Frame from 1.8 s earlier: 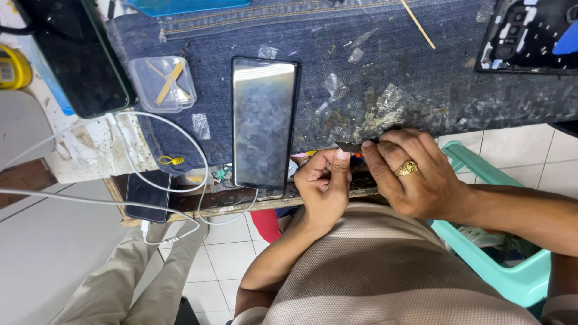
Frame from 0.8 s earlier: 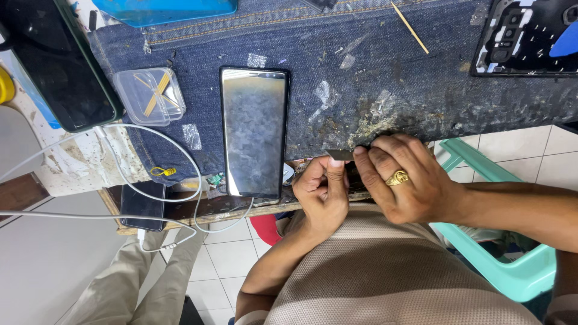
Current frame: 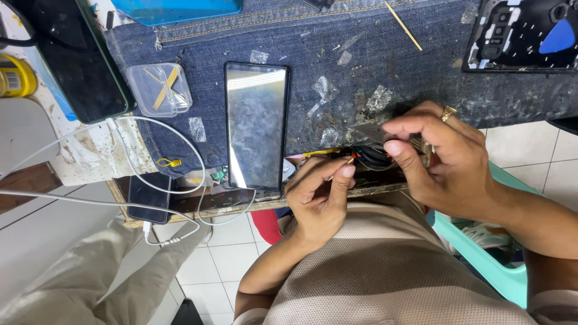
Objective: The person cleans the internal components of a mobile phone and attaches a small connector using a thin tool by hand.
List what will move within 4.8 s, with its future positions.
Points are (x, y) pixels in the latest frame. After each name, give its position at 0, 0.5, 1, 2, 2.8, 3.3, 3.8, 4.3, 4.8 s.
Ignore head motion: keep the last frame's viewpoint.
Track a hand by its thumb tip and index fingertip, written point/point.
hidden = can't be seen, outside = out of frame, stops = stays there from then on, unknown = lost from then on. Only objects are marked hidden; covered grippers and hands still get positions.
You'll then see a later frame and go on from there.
black smartphone with back cover removed: (256, 126) (256, 126) (256, 126) (243, 172) (300, 189) (338, 163) (330, 163) (316, 176) (321, 168)
metal utility knife blade: (379, 133) (405, 99) stops
wooden toothpick: (349, 162) (336, 180) (365, 164) (360, 99) stops
left hand: (350, 168)/(348, 158) (349, 178)/(344, 167) (354, 185)/(342, 165) (200, 175)/(177, 131) (262, 209)/(235, 175) (310, 195)/(284, 161) (318, 195)/(286, 161) (262, 222)/(247, 182) (266, 211)/(251, 174)
right hand: (387, 144)/(389, 127) (411, 99)/(414, 87) (376, 164)/(376, 162) (375, 164)/(374, 157) (354, 152)/(352, 145) (383, 178)/(393, 170) (352, 182)/(358, 174) (370, 88)/(371, 80) (385, 77)/(370, 72)

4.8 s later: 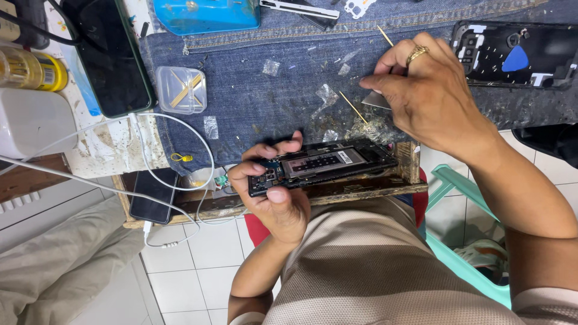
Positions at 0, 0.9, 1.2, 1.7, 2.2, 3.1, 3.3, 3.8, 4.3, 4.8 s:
black smartphone with back cover removed: (322, 165) (325, 162) (325, 161) (315, 165) (316, 164) (334, 163) (324, 163) (265, 193) (304, 167) (305, 168)
wooden toothpick: (353, 107) (345, 98) (352, 93) (357, 179) (327, 187) (393, 128) (399, 122) (324, 193) (334, 199) (335, 198)
left hand: (275, 197)/(260, 168) (288, 198)/(263, 169) (285, 191)/(263, 166) (288, 192)/(263, 168) (292, 191)/(264, 169) (323, 171)/(297, 159) (315, 169)/(292, 164) (266, 200)/(239, 194) (277, 192)/(253, 170) (285, 192)/(257, 169)
right hand: (378, 91)/(365, 86) (350, 107)/(361, 101) (354, 100)/(363, 92) (353, 183)/(340, 175) (334, 185)/(333, 182) (408, 158)/(404, 155) (412, 125)/(404, 127) (315, 189)/(323, 183) (320, 200)/(338, 192) (319, 202)/(337, 192)

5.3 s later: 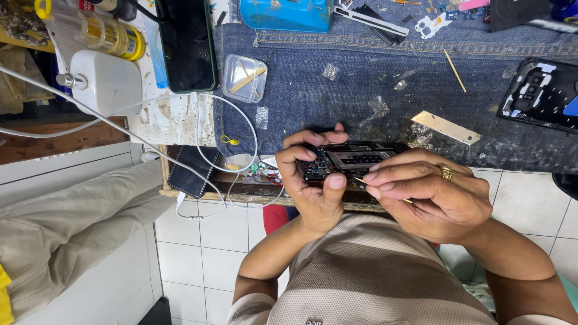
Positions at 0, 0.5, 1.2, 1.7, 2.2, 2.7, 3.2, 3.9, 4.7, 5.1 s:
black smartphone with back cover removed: (359, 162) (359, 162) (360, 161) (361, 162) (361, 162) (362, 161) (362, 161) (358, 155) (369, 157) (371, 157)
wooden toothpick: (384, 190) (385, 190) (384, 189) (387, 189) (384, 189) (389, 187) (385, 188) (395, 174) (371, 170) hidden
left hand: (341, 178)/(311, 154) (343, 179)/(313, 154) (343, 178)/(313, 154) (344, 179)/(313, 156) (343, 180)/(313, 157) (340, 179)/(312, 156) (333, 174)/(311, 152) (330, 168)/(310, 147) (352, 173)/(320, 151) (355, 171)/(321, 151)
right hand: (368, 192)/(389, 184) (367, 192)/(390, 184) (369, 189)/(391, 183) (374, 187)/(394, 184) (370, 187)/(390, 184) (378, 186)/(393, 183) (374, 181)/(389, 182) (379, 169)/(387, 166) (386, 173)/(385, 170) (383, 174)/(383, 170)

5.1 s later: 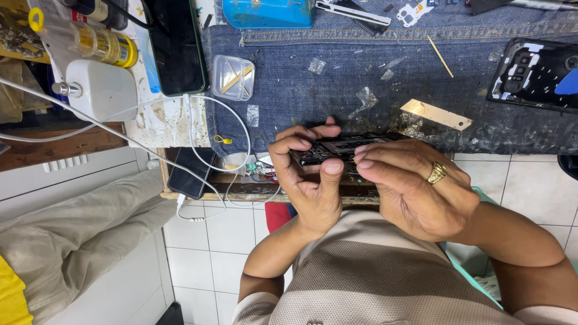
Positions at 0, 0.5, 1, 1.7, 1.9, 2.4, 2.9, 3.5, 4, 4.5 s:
left hand: (341, 162)/(308, 144) (341, 155)/(308, 139) (342, 159)/(311, 142) (343, 160)/(310, 142) (341, 160)/(310, 142) (344, 165)/(311, 145) (330, 165)/(306, 145) (324, 157)/(303, 140) (327, 163)/(304, 144) (328, 164)/(304, 144)
right hand: (370, 164)/(367, 160) (375, 161)/(376, 157) (373, 163)/(371, 157) (374, 164)/(373, 159) (375, 162)/(372, 159) (377, 167)/(373, 162) (370, 167)/(374, 162) (359, 160)/(366, 154) (358, 164)/(360, 163) (360, 169)/(359, 162)

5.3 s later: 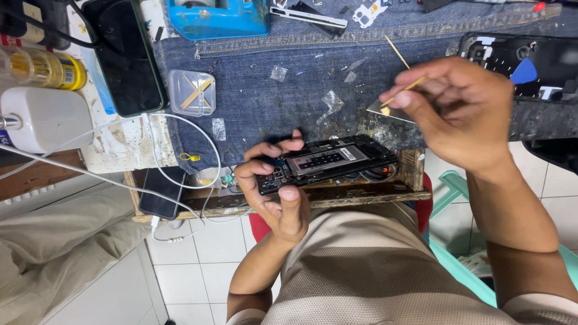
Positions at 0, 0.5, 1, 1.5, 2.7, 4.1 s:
black smartphone with back cover removed: (325, 163) (323, 159) (324, 160) (324, 160) (301, 153) (156, 200)
wooden toothpick: (403, 91) (387, 84) (380, 83) (379, 84) (406, 89) (406, 89)
left hand: (291, 191)/(268, 168) (286, 190)/(266, 165) (288, 185)/(267, 163) (288, 185)/(267, 163) (262, 180)/(243, 159) (97, 263)/(103, 230)
right hand: (401, 91)/(403, 78) (382, 83)/(388, 82) (379, 82)/(383, 81) (376, 83)/(380, 79) (525, 97)/(523, 96) (331, 171)/(348, 176)

